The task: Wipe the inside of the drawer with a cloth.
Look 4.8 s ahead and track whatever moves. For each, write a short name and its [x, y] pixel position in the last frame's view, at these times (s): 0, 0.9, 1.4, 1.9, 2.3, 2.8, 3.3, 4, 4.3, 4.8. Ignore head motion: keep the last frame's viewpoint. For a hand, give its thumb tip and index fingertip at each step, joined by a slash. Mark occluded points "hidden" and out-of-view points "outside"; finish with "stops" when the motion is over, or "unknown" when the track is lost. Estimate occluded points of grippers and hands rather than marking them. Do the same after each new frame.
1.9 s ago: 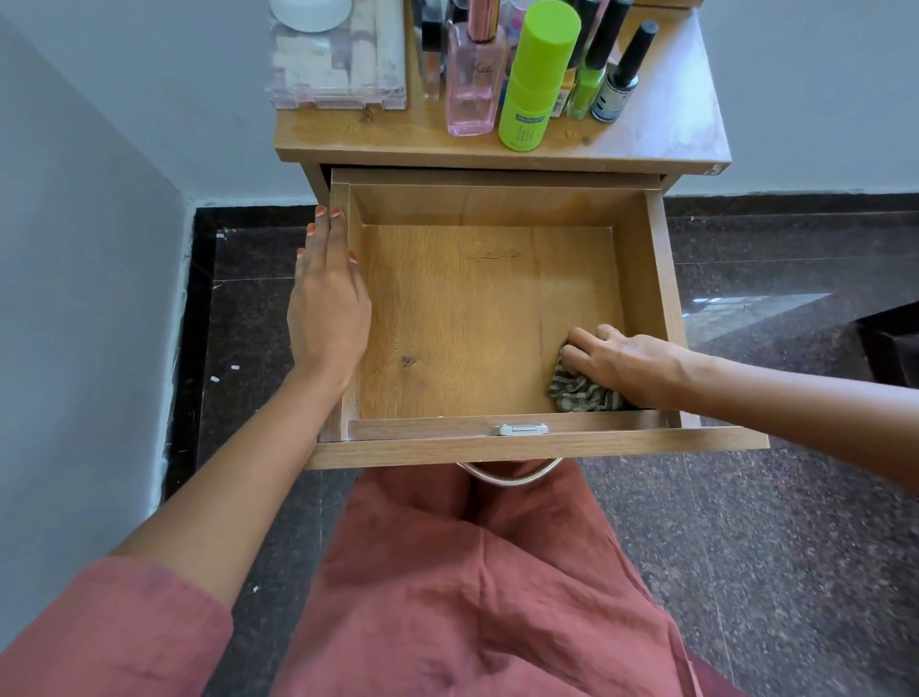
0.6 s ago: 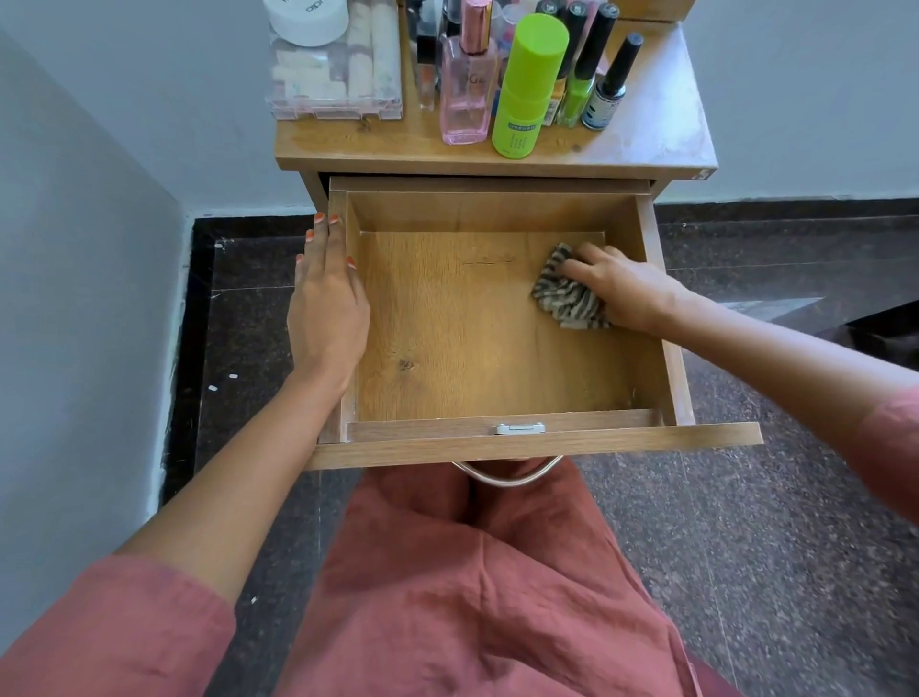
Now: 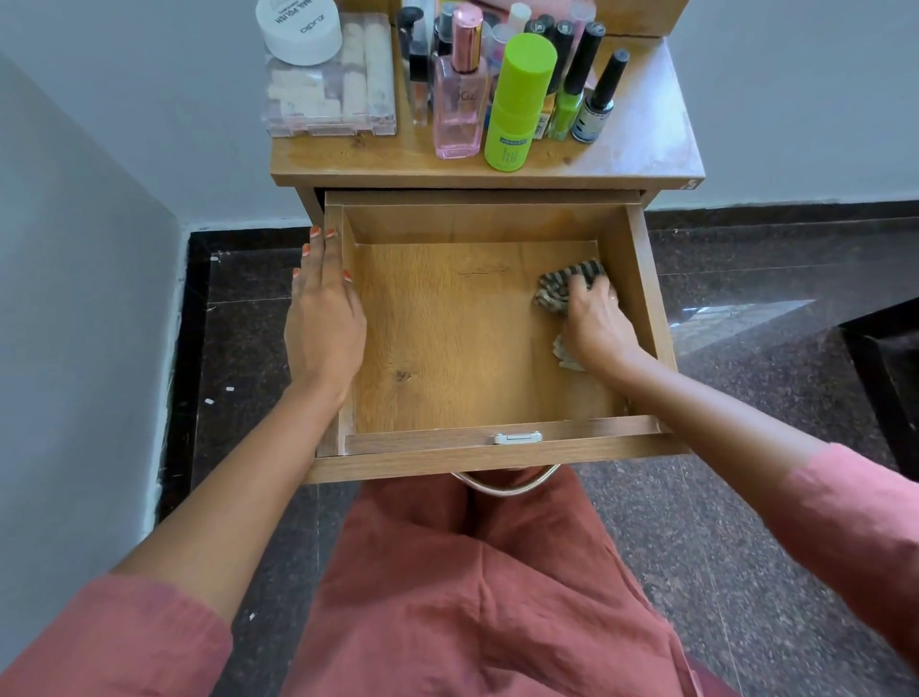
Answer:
striped cloth: [567, 290] [380, 265] [381, 327] [377, 412] [448, 405] [569, 374] [475, 413] [454, 415] [409, 422] [500, 415]
right hand: [574, 327]/[577, 290] [408, 267]/[401, 244] [382, 306]/[377, 282] [418, 399]/[381, 416] [491, 394]/[457, 409] [562, 369]/[540, 369] [479, 422]/[467, 425] [451, 424]/[441, 425] [408, 422]/[394, 422] [510, 415]/[483, 418]

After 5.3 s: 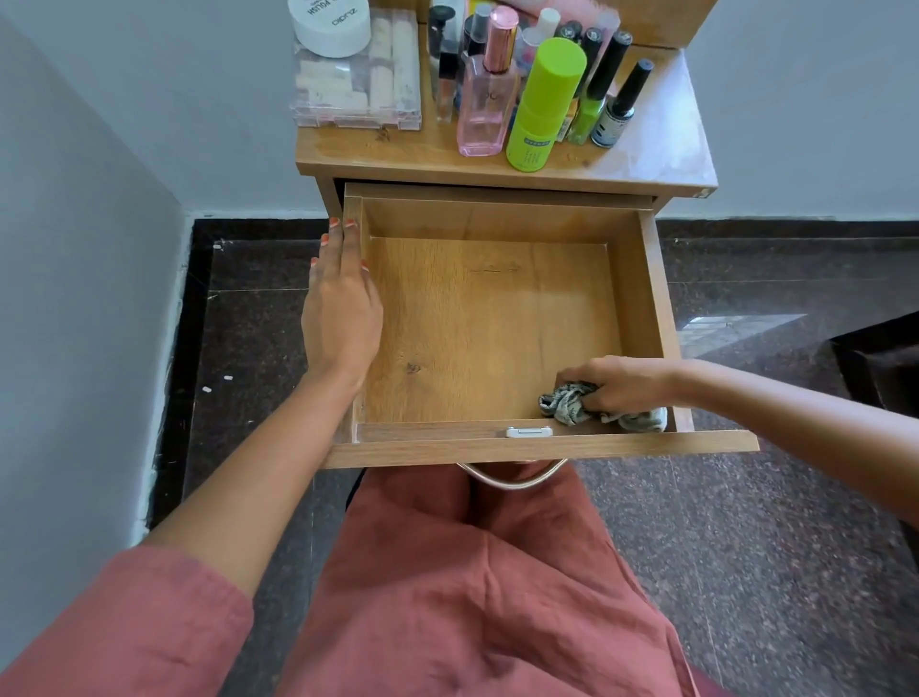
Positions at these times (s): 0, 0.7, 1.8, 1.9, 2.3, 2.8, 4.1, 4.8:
striped cloth: [582, 408] [580, 371] [635, 309] [643, 324] [649, 286] [646, 321] [655, 328] [645, 220]
right hand: [583, 402]/[554, 402] [580, 356]/[548, 358] [616, 373]/[611, 365] [620, 384]/[617, 382] [629, 357]/[617, 344] [623, 386]/[618, 380] [614, 383]/[621, 384] [611, 293]/[616, 292]

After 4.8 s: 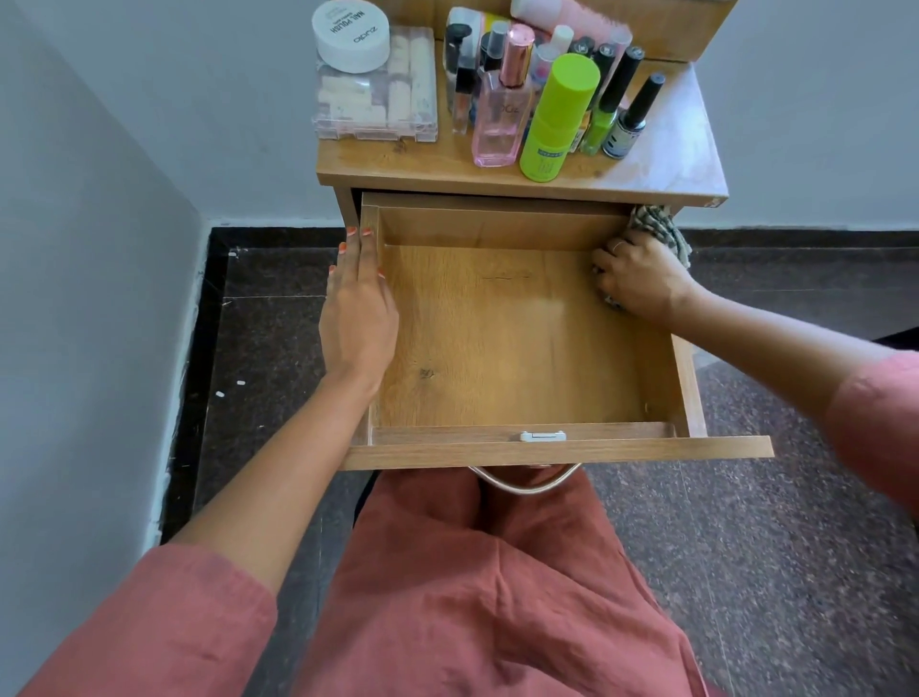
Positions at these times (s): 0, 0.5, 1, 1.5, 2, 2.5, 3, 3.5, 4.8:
striped cloth: [656, 230] [575, 304] [560, 242] [482, 242] [468, 243] [436, 254] [393, 239] [393, 271] [393, 390]
right hand: [622, 302]/[627, 301] [593, 295]/[592, 275] [584, 243]/[613, 236] [509, 241]/[537, 243] [497, 238]/[521, 245] [458, 250]/[473, 235] [410, 259]/[402, 226] [395, 246]/[398, 232] [377, 390]/[400, 341]

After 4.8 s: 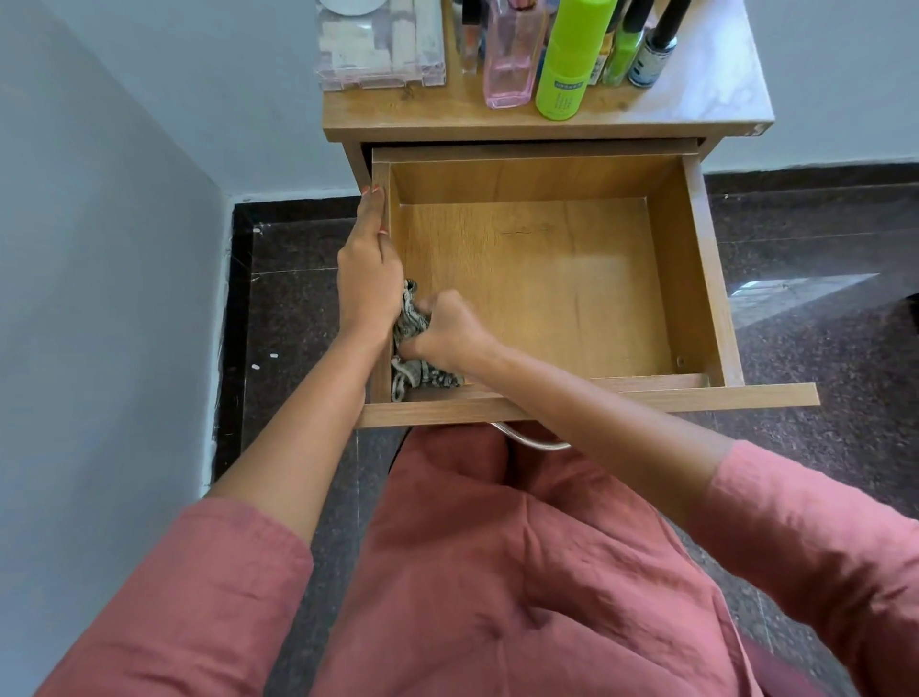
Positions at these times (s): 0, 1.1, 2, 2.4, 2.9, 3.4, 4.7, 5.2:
striped cloth: [414, 349] [533, 371] [659, 366] [606, 368] [727, 302] [709, 321] [671, 172] [463, 174]
left hand: [376, 228]/[375, 184] [386, 224]/[377, 180] [411, 229]/[373, 180] [409, 227]/[372, 179] [411, 226]/[373, 179] [413, 227]/[375, 179] [403, 225]/[373, 179] [403, 224]/[376, 179]
right hand: [397, 349]/[418, 301] [565, 345]/[526, 376] [681, 358]/[662, 383] [644, 362]/[612, 381] [756, 298]/[716, 295] [711, 350]/[693, 313] [695, 171]/[683, 162] [480, 184]/[467, 152]

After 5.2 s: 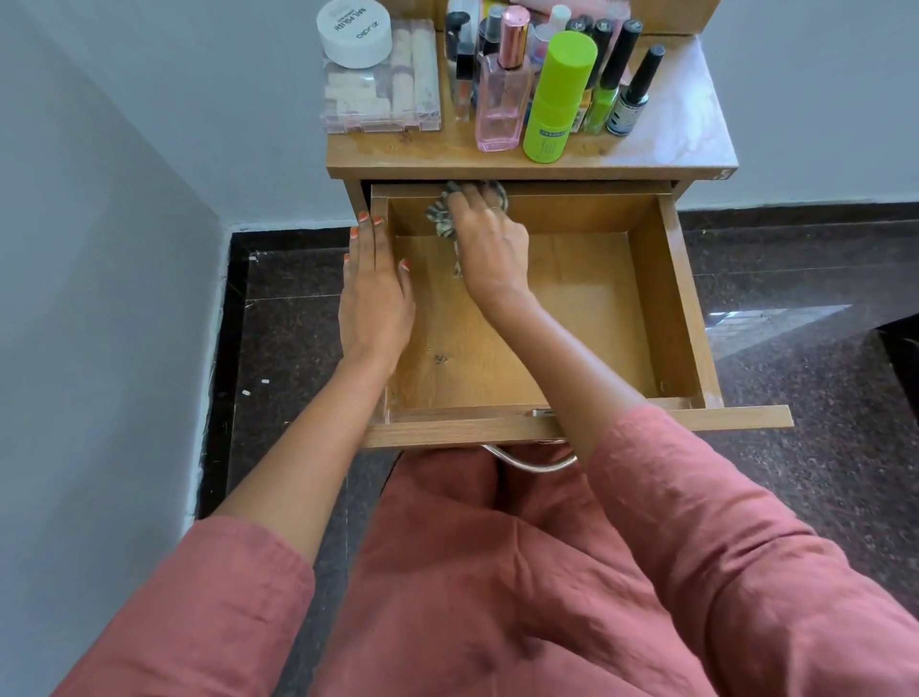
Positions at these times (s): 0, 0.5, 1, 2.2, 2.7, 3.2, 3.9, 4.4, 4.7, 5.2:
striped cloth: [457, 210] [390, 212] [385, 240] [425, 391] [481, 395] [549, 310] [545, 283] [518, 262] [549, 250] [689, 207]
left hand: [400, 255]/[375, 213] [396, 257]/[375, 213] [352, 282]/[343, 244] [399, 276]/[386, 240] [400, 270]/[387, 237] [460, 272]/[486, 290] [528, 258]/[544, 283] [503, 237]/[529, 250] [531, 209]/[553, 215] [695, 181]/[650, 149]
right hand: [472, 219]/[461, 190] [411, 214]/[389, 183] [411, 251]/[359, 232] [476, 389]/[413, 409] [507, 375]/[452, 402] [562, 302]/[535, 274] [570, 269]/[548, 230] [580, 254]/[574, 209] [577, 256]/[565, 253] [710, 224]/[732, 148]

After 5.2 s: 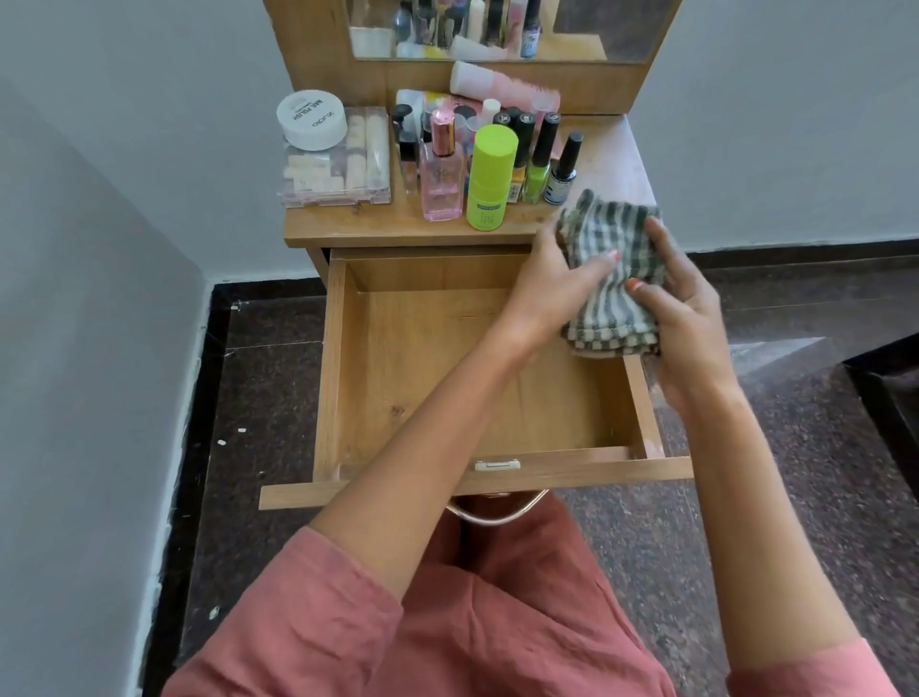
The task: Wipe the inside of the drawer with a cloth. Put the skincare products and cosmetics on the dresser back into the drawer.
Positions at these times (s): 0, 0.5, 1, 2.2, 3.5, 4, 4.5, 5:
striped cloth: [612, 273] [648, 142] [612, 126] [611, 162] stops
clear plastic case: [336, 158] [336, 158] [336, 158] [336, 158] [337, 155] [333, 160] [312, 199] [352, 308]
round white jar: [312, 119] [312, 119] [312, 119] [312, 119] [310, 119] [303, 123] [272, 158] [319, 269]
left hand: [610, 252]/[575, 221] [645, 169]/[644, 130] [630, 143]/[618, 138] [580, 226]/[587, 198] [303, 106]/[299, 140] [305, 117]/[302, 146] [276, 154]/[279, 173] [324, 264]/[321, 276]
right hand: [630, 289]/[644, 222] [654, 181]/[669, 123] [625, 152]/[636, 111] [602, 222]/[601, 212] [331, 193]/[347, 150] [327, 201]/[347, 165] [317, 251]/[334, 209] [373, 350]/[375, 312]

